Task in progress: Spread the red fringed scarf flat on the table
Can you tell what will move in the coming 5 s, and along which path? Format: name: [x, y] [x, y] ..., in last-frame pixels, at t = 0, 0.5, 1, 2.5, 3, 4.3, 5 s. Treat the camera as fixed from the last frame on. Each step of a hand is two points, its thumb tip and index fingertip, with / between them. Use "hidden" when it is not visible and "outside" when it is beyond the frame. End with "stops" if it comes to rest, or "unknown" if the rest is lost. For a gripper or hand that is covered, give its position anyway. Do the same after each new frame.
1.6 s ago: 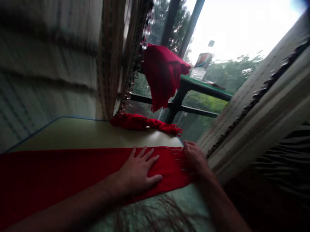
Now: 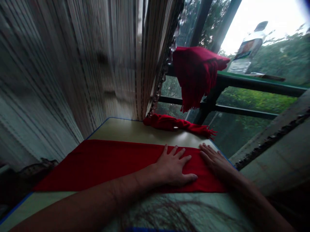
red fringed scarf: [128, 162] [127, 163] [127, 163] [129, 157] [141, 161] [144, 154] [143, 150]
left hand: [202, 179]/[192, 157] [203, 180]/[194, 157] [203, 181]/[194, 156] [167, 160]/[164, 143] [143, 149]/[142, 138] [160, 159]/[163, 143] [172, 174]/[174, 150]
right hand: [202, 153]/[198, 146] [198, 152]/[194, 142] [192, 155]/[187, 147] [183, 149]/[182, 139] [175, 151]/[173, 141] [181, 147]/[177, 137] [171, 160]/[169, 142]

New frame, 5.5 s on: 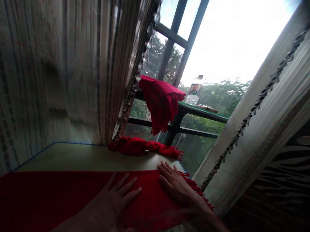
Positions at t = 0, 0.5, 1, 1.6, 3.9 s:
red fringed scarf: [90, 198] [90, 198] [101, 190] [93, 195] [99, 194]
left hand: outside/[142, 188] [136, 210]/[137, 181] [133, 208]/[133, 178] [134, 208]/[134, 178] [127, 209]/[132, 178]
right hand: [160, 176]/[158, 165] [149, 190]/[147, 170] [150, 186]/[149, 166] [162, 176]/[162, 165] unknown

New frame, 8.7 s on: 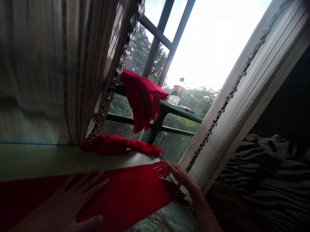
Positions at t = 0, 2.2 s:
red fringed scarf: [62, 205] [65, 199]
right hand: [165, 161]/[163, 174] [166, 168]/[162, 180]

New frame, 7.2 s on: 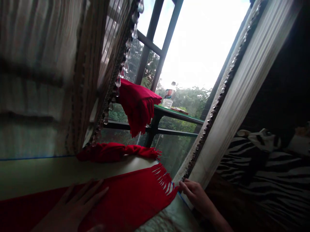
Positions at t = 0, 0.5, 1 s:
red fringed scarf: [63, 213] outside outside
left hand: [102, 223]/[107, 190] [98, 228]/[108, 192] [102, 216]/[108, 192]
right hand: [179, 181]/[179, 195] [123, 193]/[121, 174] [121, 199]/[121, 181]

